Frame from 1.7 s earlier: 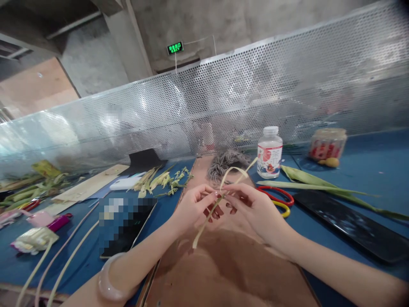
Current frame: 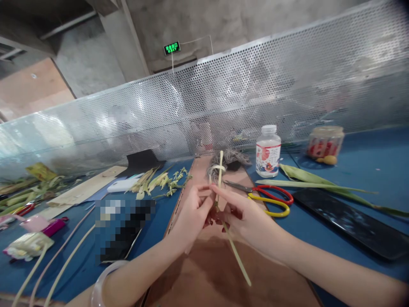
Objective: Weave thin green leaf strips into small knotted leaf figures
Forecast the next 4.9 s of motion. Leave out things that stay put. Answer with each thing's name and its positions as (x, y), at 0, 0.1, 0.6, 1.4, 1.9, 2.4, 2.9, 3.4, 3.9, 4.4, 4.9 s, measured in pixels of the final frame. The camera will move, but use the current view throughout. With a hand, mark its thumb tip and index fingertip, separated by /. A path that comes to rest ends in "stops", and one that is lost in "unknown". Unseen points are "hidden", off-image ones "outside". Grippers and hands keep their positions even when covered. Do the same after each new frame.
knotted pale green leaf strips: (217, 205) (217, 206) (215, 207) (216, 208) (221, 199) (227, 197) (221, 197) (219, 190) (218, 192) stops
left hand: (215, 192)/(213, 190) (214, 193)/(212, 195) (215, 191)/(210, 199) (212, 191)/(208, 196) (214, 189)/(215, 199) (227, 215)/(226, 213) (218, 193)/(214, 197) (214, 195)/(214, 195) (221, 196)/(219, 198) (220, 198)/(218, 199) (222, 200)/(219, 192)
right hand: (223, 215)/(211, 187) (222, 218)/(210, 186) (217, 221)/(210, 184) (222, 223)/(213, 179) (225, 210)/(222, 175) (230, 201)/(227, 168) (229, 202)/(223, 169) (230, 201)/(228, 167) (227, 205)/(226, 174) (227, 211)/(217, 179) (225, 200)/(220, 180)

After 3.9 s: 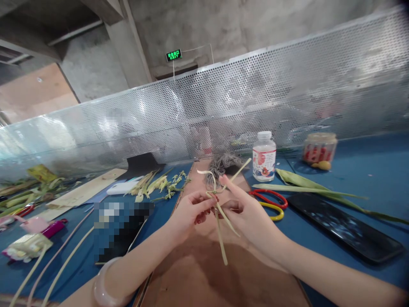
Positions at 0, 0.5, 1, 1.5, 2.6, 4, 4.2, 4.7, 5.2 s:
knotted pale green leaf strips: (214, 196) (215, 198) (216, 198) (219, 202) (213, 203) (211, 201) (214, 207) (215, 206) (217, 205)
left hand: (216, 200)/(215, 202) (216, 202)/(214, 202) (218, 204)/(215, 196) (220, 210)/(225, 205) (215, 205)/(211, 200) (215, 202)/(214, 201) (220, 208)/(219, 207) (225, 215)/(223, 212) (224, 208)/(225, 211)
right hand: (222, 209)/(222, 178) (222, 215)/(213, 183) (220, 204)/(216, 184) (219, 206)/(218, 184) (217, 220)/(206, 205) (227, 198)/(219, 189) (225, 198)/(231, 170) (222, 202)/(242, 166) (223, 202)/(223, 177)

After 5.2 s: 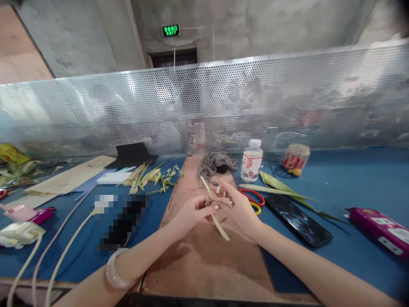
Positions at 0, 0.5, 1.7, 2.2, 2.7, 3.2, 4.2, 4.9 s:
knotted pale green leaf strips: (212, 203) (210, 205) (211, 203) (213, 204) (214, 204) (213, 205) (205, 203) (201, 194)
left hand: (218, 207)/(218, 208) (208, 206)/(216, 204) (212, 204)/(217, 202) (212, 207)/(217, 204) (212, 204)/(218, 203) (212, 205)/(219, 203) (210, 199)/(214, 197) (200, 190)/(202, 195)
right hand: (216, 201)/(218, 179) (220, 202)/(210, 188) (220, 204)/(209, 195) (220, 205)/(209, 197) (221, 204)/(209, 194) (219, 205)/(209, 197) (214, 206)/(203, 194) (216, 199)/(211, 189)

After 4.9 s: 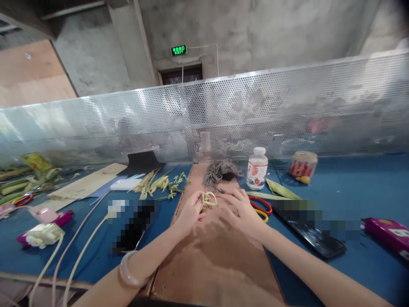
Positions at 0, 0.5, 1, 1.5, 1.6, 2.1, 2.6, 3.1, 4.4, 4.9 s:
knotted pale green leaf strips: (208, 200) (208, 200) (212, 195) (209, 194) (211, 192) (209, 197) (207, 197) (213, 202) (220, 211) (221, 214)
left hand: (208, 197)/(209, 201) (204, 196)/(206, 200) (195, 188)/(195, 192) (187, 186)/(187, 189) (189, 187)/(188, 186) (204, 194)/(202, 182) (204, 193)/(202, 179) (211, 200)/(215, 190) (220, 214)/(220, 192) (223, 219)/(219, 189)
right hand: (224, 206)/(218, 196) (220, 209)/(211, 197) (220, 211)/(220, 188) (222, 211)/(221, 188) (223, 210)/(223, 185) (222, 215)/(219, 188) (221, 216)/(218, 188) (219, 210)/(216, 189) (223, 212)/(219, 186) (225, 218)/(221, 186)

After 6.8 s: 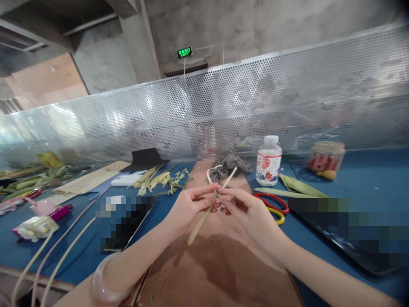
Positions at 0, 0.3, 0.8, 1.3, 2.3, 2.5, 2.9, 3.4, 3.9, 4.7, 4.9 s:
knotted pale green leaf strips: (217, 195) (217, 196) (216, 197) (214, 196) (211, 208) (212, 210) (210, 205) (216, 199) (224, 202) (226, 207) (227, 204)
left hand: (216, 200)/(218, 185) (217, 201)/(218, 185) (217, 200)/(217, 182) (215, 195)/(209, 183) (218, 203)/(219, 208) (218, 205)/(217, 208) (217, 197)/(212, 203) (218, 198)/(214, 189) (221, 205)/(220, 202) (228, 212)/(224, 211) (227, 210)/(222, 202)
right hand: (226, 201)/(218, 191) (225, 204)/(216, 188) (227, 210)/(216, 184) (224, 214)/(211, 187) (224, 211)/(216, 214) (225, 214)/(221, 215) (223, 218)/(219, 222) (224, 210)/(224, 212) (227, 195)/(223, 190) (225, 198)/(221, 206) (228, 192)/(226, 198)

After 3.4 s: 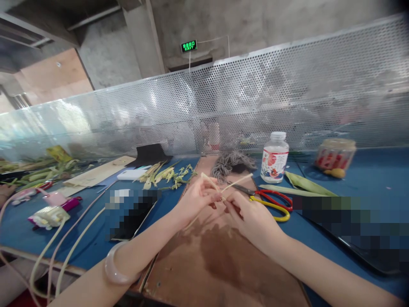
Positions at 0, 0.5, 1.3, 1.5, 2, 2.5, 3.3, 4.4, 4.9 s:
knotted pale green leaf strips: (220, 194) (228, 197) (231, 201) (232, 199) (226, 191) (225, 196) (226, 196) (229, 191) (220, 192)
left hand: (223, 193)/(219, 184) (226, 199)/(225, 197) (233, 206)/(229, 206) (232, 204)/(226, 197) (216, 189)/(224, 176) (216, 190)/(219, 194) (212, 190)/(216, 187) (223, 198)/(227, 196) (216, 186)/(216, 191)
right hand: (228, 205)/(228, 207) (232, 190)/(228, 185) (230, 193)/(226, 201) (233, 187)/(231, 192) (233, 184)/(236, 195) (225, 198)/(225, 195) (225, 199)/(227, 199) (234, 183)/(235, 193) (222, 197)/(222, 203)

